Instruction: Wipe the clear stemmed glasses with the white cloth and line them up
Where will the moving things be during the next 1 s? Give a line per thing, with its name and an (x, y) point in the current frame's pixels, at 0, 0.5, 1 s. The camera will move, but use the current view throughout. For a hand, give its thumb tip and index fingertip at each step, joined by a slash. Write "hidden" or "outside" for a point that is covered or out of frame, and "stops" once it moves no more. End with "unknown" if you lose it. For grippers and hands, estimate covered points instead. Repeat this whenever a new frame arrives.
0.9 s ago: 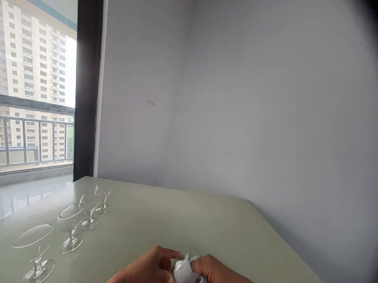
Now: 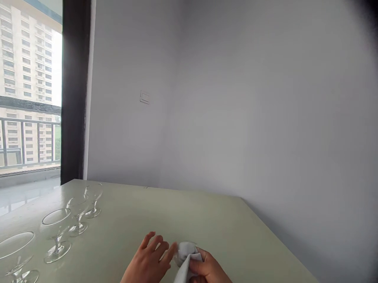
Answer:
white cloth: (186, 261) (187, 265) (184, 273)
small clear stemmed glass: (182, 253) (179, 261) (177, 269)
left hand: (169, 259)/(176, 247) (170, 270)/(174, 258) outside/(173, 268)
right hand: (184, 263)/(182, 259) outside/(182, 266) outside

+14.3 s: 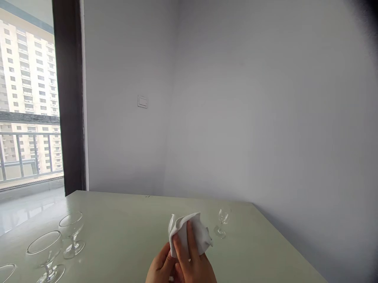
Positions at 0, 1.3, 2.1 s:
white cloth: (190, 233) (185, 255) (173, 257)
small clear stemmed glass: (175, 242) (170, 233) (162, 230)
left hand: (175, 247)/(178, 256) (175, 242)/(177, 244) (174, 243)/(169, 251)
right hand: (179, 258)/(175, 236) (170, 275)/(167, 265) outside/(159, 276)

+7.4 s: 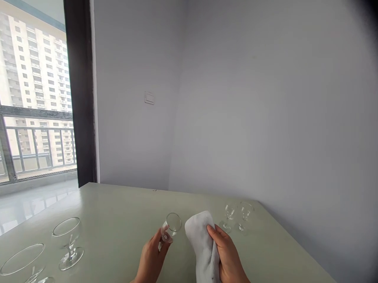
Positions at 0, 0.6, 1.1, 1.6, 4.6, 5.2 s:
white cloth: (203, 242) (185, 252) (188, 255) (188, 267) (199, 220) hidden
small clear stemmed glass: (170, 229) (177, 245) (181, 247) (181, 270) (185, 244) hidden
left hand: (168, 238)/(169, 233) (170, 246)/(175, 234) (172, 249)/(178, 237) (174, 274)/outside (182, 253)/(185, 267) unknown
right hand: (208, 223)/(205, 230) (181, 259)/(175, 249) (184, 251)/(181, 253) outside/(195, 281) (195, 256)/(186, 235) unknown

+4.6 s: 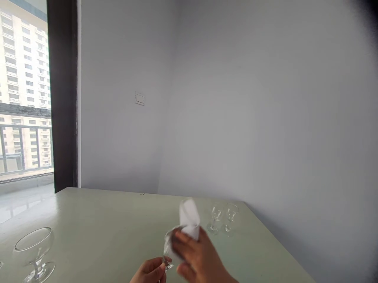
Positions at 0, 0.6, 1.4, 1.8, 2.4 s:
white cloth: (186, 224) hidden hidden (174, 270) (170, 273)
small clear stemmed glass: (171, 250) hidden hidden (151, 247) (137, 238)

